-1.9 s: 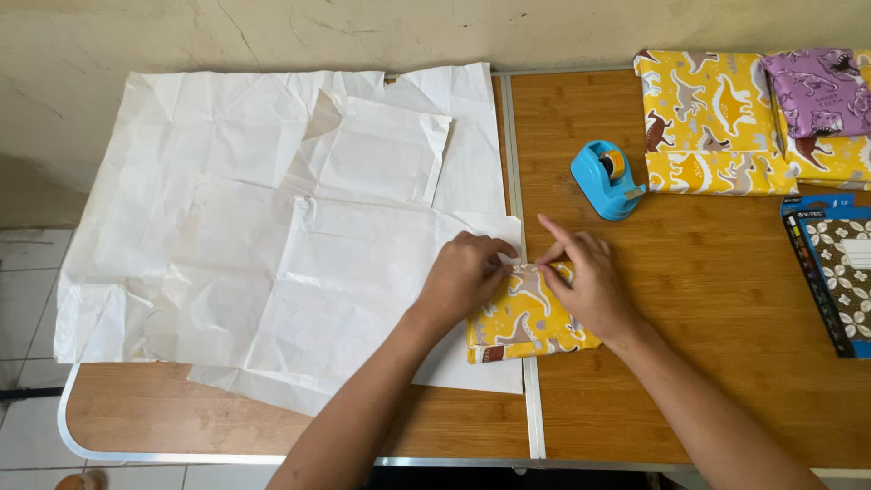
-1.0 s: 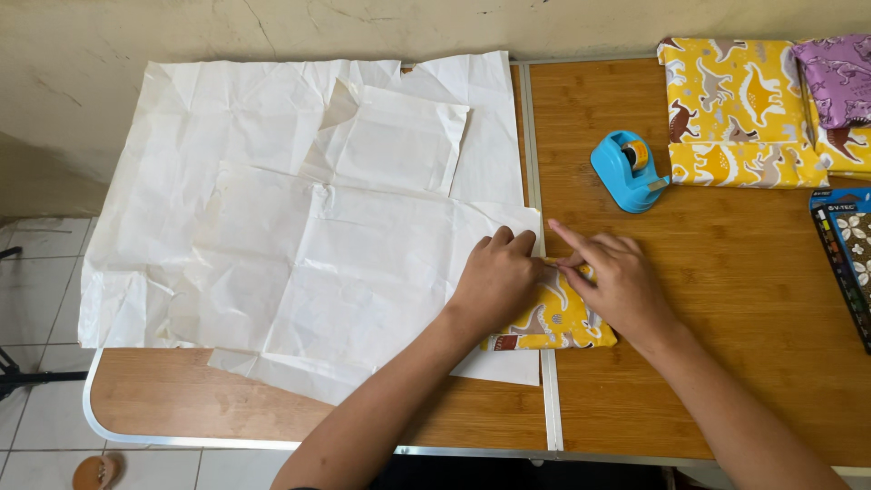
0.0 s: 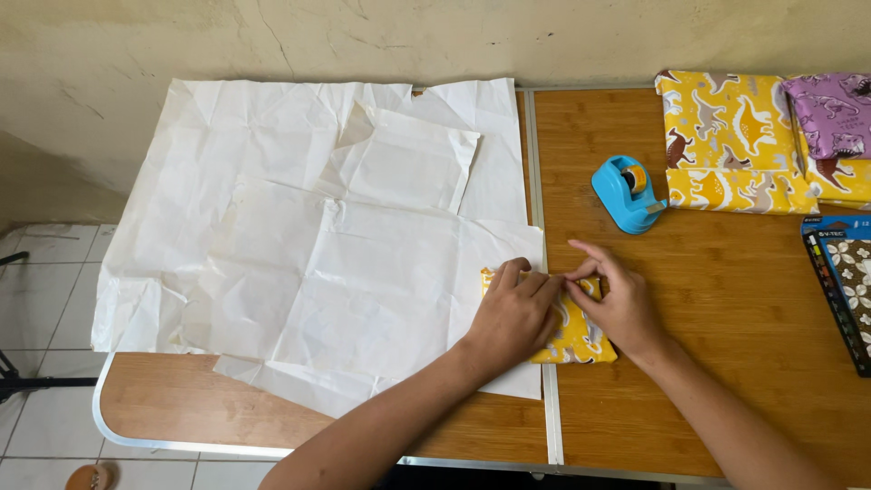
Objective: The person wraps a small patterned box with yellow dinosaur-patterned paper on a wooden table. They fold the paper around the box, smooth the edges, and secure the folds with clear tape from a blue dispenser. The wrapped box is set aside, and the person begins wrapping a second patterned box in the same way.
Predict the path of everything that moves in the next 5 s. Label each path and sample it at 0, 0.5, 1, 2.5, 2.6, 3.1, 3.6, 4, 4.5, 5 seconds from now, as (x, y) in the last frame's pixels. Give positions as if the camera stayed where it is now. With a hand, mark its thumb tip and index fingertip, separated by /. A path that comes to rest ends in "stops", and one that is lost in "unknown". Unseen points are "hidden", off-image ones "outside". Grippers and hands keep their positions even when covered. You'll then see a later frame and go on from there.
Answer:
left hand: (552, 308)/(556, 278) (556, 295)/(546, 265) (551, 288)/(541, 286) (546, 279)/(537, 275) (544, 281)/(540, 265) (547, 282)/(546, 261) (544, 280)/(535, 277) stops
right hand: (568, 284)/(574, 241) (569, 284)/(562, 280) (563, 278)/(562, 270) (560, 280)/(555, 263) (560, 279)/(556, 264) (560, 279)/(557, 257) (559, 279)/(554, 263) (559, 282)/(552, 266) stops

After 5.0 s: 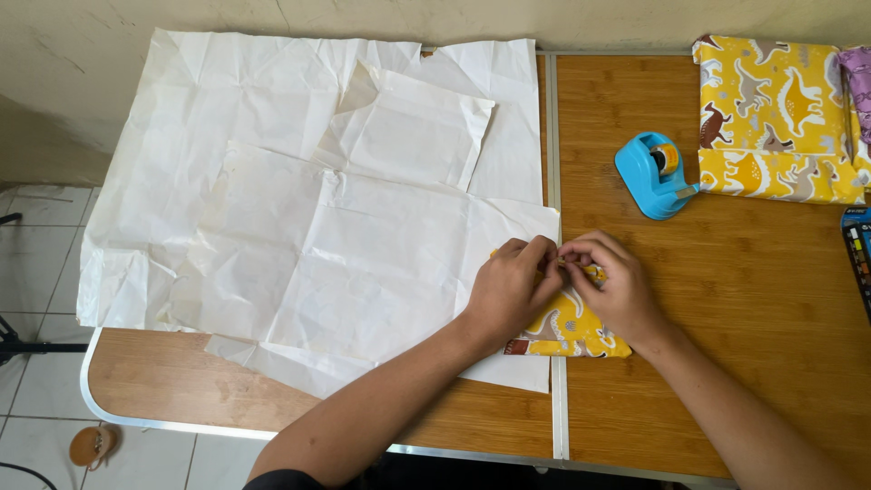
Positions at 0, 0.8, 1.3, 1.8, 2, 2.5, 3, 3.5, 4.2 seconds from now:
left hand: (556, 266)/(551, 258) (562, 272)/(549, 267) (567, 282)/(569, 239) (571, 287)/(574, 269) (571, 287)/(569, 274) (569, 289)/(574, 274) (569, 290)/(577, 273) (568, 284)/(576, 259) (568, 286)/(575, 265)
right hand: (568, 265)/(564, 252) (568, 265)/(570, 257) (594, 245)/(593, 241) (587, 253)/(588, 251) (583, 261)/(586, 258) (591, 267)/(597, 268) (591, 263)/(598, 259) (591, 264)/(595, 256) (584, 263)/(610, 244)

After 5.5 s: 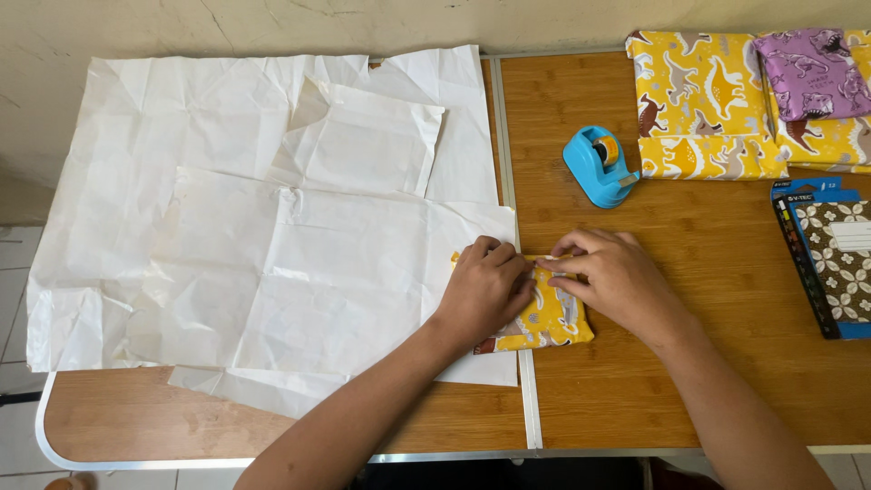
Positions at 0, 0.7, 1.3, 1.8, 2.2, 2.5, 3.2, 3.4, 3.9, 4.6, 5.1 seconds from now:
small box wrapped in yellow dinosaur paper: (528, 302) (526, 304) (549, 293) (550, 294) (549, 295) (550, 295) (544, 295) (540, 294) stops
left hand: (530, 282)/(528, 267) (499, 254)/(500, 234) (504, 263)/(502, 248) (505, 262)/(504, 255) (504, 261)/(503, 253) (503, 263)/(500, 256) (500, 266)/(514, 244) (498, 268)/(515, 252) (500, 282)/(501, 265) (504, 313)/(499, 285) (506, 275)/(514, 259)
right hand: (552, 284)/(544, 267) (540, 290)/(535, 239) (570, 258)/(560, 248) (544, 269)/(536, 253) (571, 266)/(562, 254) (572, 265)/(567, 244) (550, 276)/(550, 248) (544, 280)/(530, 254) (554, 292)/(531, 252) (543, 275)/(531, 254) (543, 273)/(536, 256)

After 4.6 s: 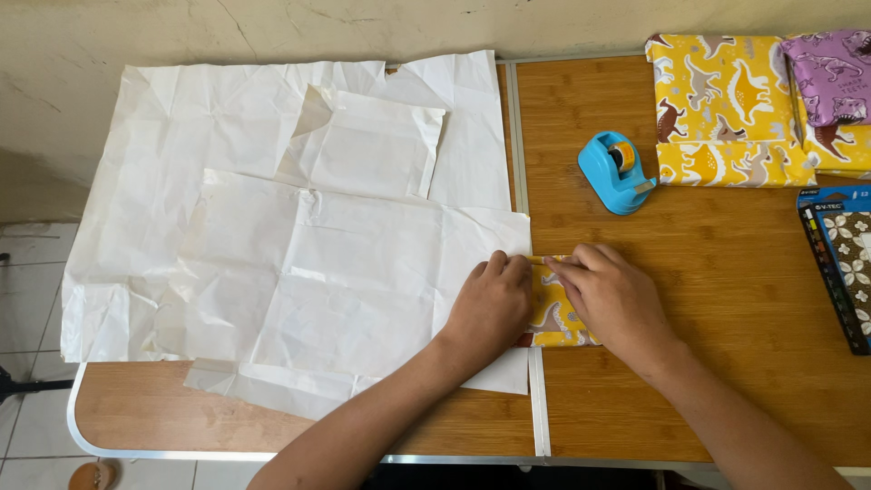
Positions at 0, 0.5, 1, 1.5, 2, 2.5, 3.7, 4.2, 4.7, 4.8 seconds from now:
blue tape dispenser: (615, 173) (615, 173) (622, 175) (607, 205) (618, 213) (617, 205) (607, 206) stops
left hand: (519, 319)/(515, 291) (522, 281)/(530, 265) (525, 275)/(535, 254) (530, 279)/(540, 254) (628, 243)/(645, 194) (615, 237)/(638, 193) (609, 235)/(637, 211) (607, 233)/(635, 213) stops
right hand: (559, 282)/(548, 260) (559, 279)/(553, 262) (617, 208)/(650, 174) (617, 235)/(635, 194) (637, 217)/(643, 207) (641, 213)/(648, 206) (636, 229)/(639, 219) (636, 224)/(631, 231) (637, 224)/(635, 226) (642, 221)/(640, 223)

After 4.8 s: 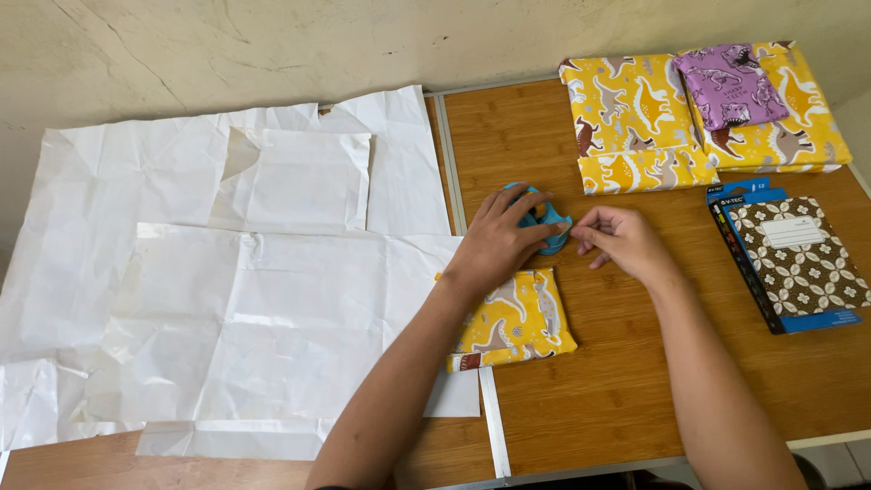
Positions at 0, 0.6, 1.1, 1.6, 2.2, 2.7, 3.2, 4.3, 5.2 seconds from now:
blue tape dispenser: (538, 220) (535, 218) (547, 197) (541, 193) stops
left hand: (540, 249)/(560, 228) (518, 195)/(522, 175) (463, 293)/(458, 263) (460, 290)/(461, 281) (466, 307)/(459, 282) (464, 310)/(461, 283) (461, 302)/(462, 283) (459, 285)/(455, 279) (448, 283)/(448, 274)
right hand: (577, 231)/(576, 234) (551, 261)/(582, 175) (567, 220)/(620, 158) (477, 296)/(470, 255) (477, 291)/(471, 273) (479, 288)/(471, 269) (479, 267)/(476, 262) (476, 276)/(475, 271) (477, 283)/(480, 274)

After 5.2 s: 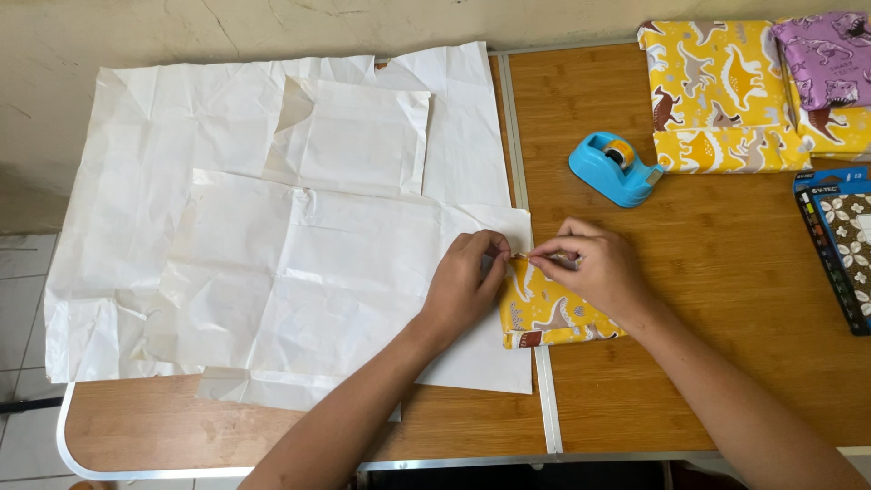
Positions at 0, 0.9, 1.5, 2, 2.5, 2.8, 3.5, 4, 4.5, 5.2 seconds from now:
left hand: (504, 258)/(505, 250) (514, 274)/(515, 264) (521, 271)/(513, 265) (516, 269)/(512, 264) (511, 269)/(508, 262) (511, 264)/(507, 259) (511, 269)/(516, 263) (514, 270)/(517, 264) (513, 274)/(517, 259) (498, 286)/(503, 277)

